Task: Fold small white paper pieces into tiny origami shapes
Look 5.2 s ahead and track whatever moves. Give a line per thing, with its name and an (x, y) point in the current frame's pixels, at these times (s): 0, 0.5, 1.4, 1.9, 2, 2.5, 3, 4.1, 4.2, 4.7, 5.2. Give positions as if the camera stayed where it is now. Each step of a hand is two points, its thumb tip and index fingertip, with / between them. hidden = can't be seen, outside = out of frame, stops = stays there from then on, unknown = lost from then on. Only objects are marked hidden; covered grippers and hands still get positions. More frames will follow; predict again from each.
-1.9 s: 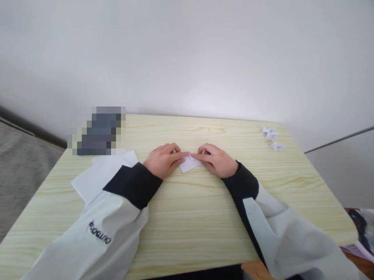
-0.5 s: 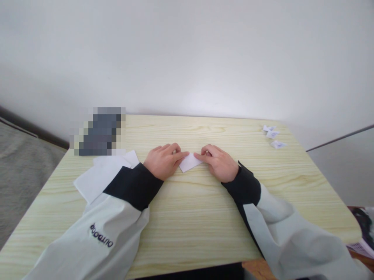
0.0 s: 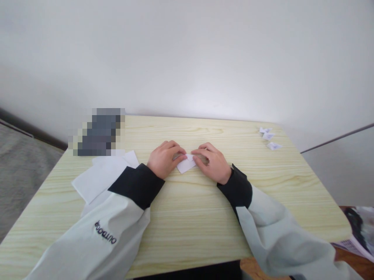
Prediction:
folded white paper: (187, 163) (187, 165) (182, 176) (183, 175) (185, 175) (185, 173) (186, 174) (191, 174) (190, 175) (191, 168) (193, 167)
left hand: (186, 156)/(185, 154) (186, 156)/(185, 158) (188, 158)/(187, 162) (188, 161)/(185, 165) (188, 162)/(186, 167) (186, 162)/(184, 167) (185, 162)/(184, 167) (190, 166)/(190, 168) (190, 165)/(189, 169) (187, 160)/(188, 163) (183, 162)/(191, 164)
right hand: (195, 158)/(191, 154) (192, 158)/(191, 160) (190, 166)/(190, 169) (191, 165)/(189, 166) (190, 165)/(189, 166) (195, 166)/(198, 171) (193, 165)/(196, 172) (197, 166)/(202, 173) (198, 167)/(202, 173) (199, 161)/(200, 164) (198, 159)/(200, 154)

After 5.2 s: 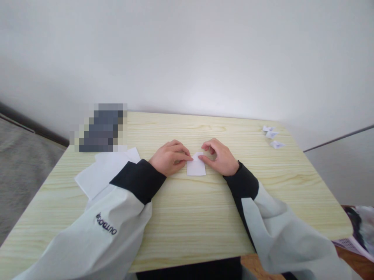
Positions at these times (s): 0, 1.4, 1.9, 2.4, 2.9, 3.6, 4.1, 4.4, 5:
folded white paper: (196, 164) (193, 150) stops
left hand: (186, 159)/(194, 161) (190, 159)/(190, 160) (191, 160)/(193, 158) stops

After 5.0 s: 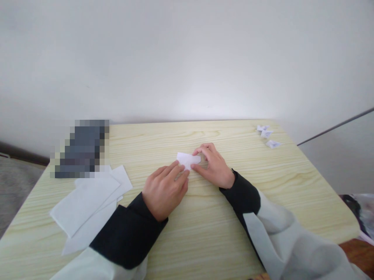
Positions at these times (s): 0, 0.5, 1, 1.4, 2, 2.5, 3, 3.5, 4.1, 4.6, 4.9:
folded white paper: (188, 160) (188, 161) (188, 161) (187, 162) (187, 161) (187, 162) (187, 164) (188, 165) (186, 165) stops
left hand: (187, 177)/(190, 174) (187, 177)/(190, 173) (187, 178)/(190, 174) (187, 180)/(190, 176) (187, 179)/(190, 175) (187, 180)/(190, 177) (182, 169)/(182, 159) (183, 170)/(182, 162) (185, 170)/(187, 167) (183, 168)/(180, 161) (183, 170)/(181, 162)
right hand: (192, 166)/(193, 156) (191, 167)/(192, 154) (192, 168)/(192, 152) (199, 163)/(193, 151) (198, 163)/(192, 151) (203, 162)/(191, 149) (191, 167)/(189, 158) (191, 167)/(188, 159) (194, 170)/(190, 169) (192, 166)/(190, 163) (192, 169)/(191, 166)

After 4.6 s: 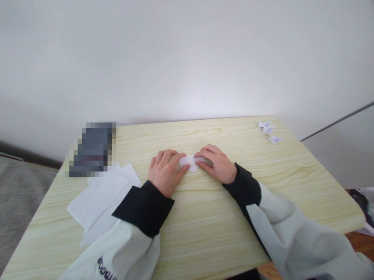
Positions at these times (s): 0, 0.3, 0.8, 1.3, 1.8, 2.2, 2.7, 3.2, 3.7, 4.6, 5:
folded white paper: (191, 162) (191, 164) (192, 164) (193, 166) (196, 169) (195, 170) (193, 173) (191, 169) (194, 170) (194, 166) (194, 161)
left hand: (187, 164)/(184, 158) (188, 166)/(186, 159) (190, 165)/(187, 162) (190, 168)/(189, 168) (185, 170)/(192, 170) (192, 171)/(192, 171) (191, 171)/(190, 173) (189, 169)/(188, 169) (190, 170)/(189, 170) (188, 169)/(190, 165) (185, 164)/(189, 162)
right hand: (197, 162)/(194, 160) (196, 165)/(195, 162) (198, 165)/(196, 163) (196, 168)/(195, 167) (199, 169)/(199, 168) (195, 171)/(197, 171) (201, 170)/(196, 172) (209, 168)/(195, 161) (198, 168)/(197, 170) (200, 164)/(199, 166) (203, 161)/(200, 161)

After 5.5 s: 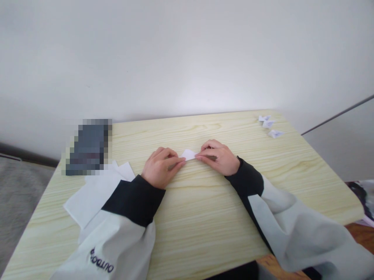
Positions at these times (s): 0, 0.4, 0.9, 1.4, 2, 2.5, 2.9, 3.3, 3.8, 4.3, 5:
left hand: (185, 162)/(185, 160) (183, 160)/(184, 157) (182, 159)/(184, 157) (182, 159)/(182, 153) (181, 159)/(181, 153) (182, 159)/(184, 157) (187, 163)/(186, 157) (183, 159)/(185, 157) (187, 163)/(189, 163) (181, 159)/(182, 162) (184, 161)/(185, 164)
right hand: (198, 158)/(196, 158) (198, 156)/(191, 153) (198, 156)/(191, 155) (196, 160)/(188, 164) (210, 159)/(198, 163) (216, 156)/(207, 157) (197, 157)/(193, 156) (195, 158)/(192, 154) (195, 163)/(193, 162) (203, 157)/(200, 157) (199, 161)/(197, 160)

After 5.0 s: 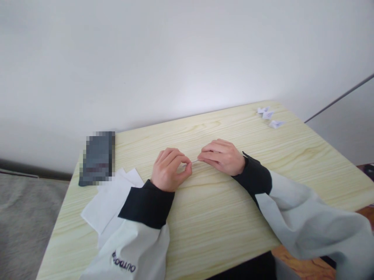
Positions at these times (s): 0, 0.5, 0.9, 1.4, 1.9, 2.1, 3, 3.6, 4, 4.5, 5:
folded white paper: (195, 162) (193, 157) (193, 157) (194, 162) (195, 159) (195, 159) (195, 158) (196, 158) (198, 160) (193, 153) (195, 157)
left hand: (188, 162)/(189, 164) (185, 155)/(186, 147) (190, 160)/(185, 147) (194, 166)/(195, 162) (190, 162)/(191, 160) (190, 162)/(192, 160) (190, 158)/(192, 158) (190, 159)/(191, 158) (192, 162)/(195, 161) (188, 159)/(189, 157) (192, 162)/(193, 160)
right hand: (202, 160)/(200, 159) (206, 156)/(201, 156) (203, 161)/(199, 158) (199, 163)/(199, 161) (202, 157)/(199, 159) (201, 158)/(199, 160) (206, 156)/(201, 159) (205, 157)/(203, 160) (204, 157)/(203, 161) (207, 154)/(203, 152) (202, 159)/(197, 155)

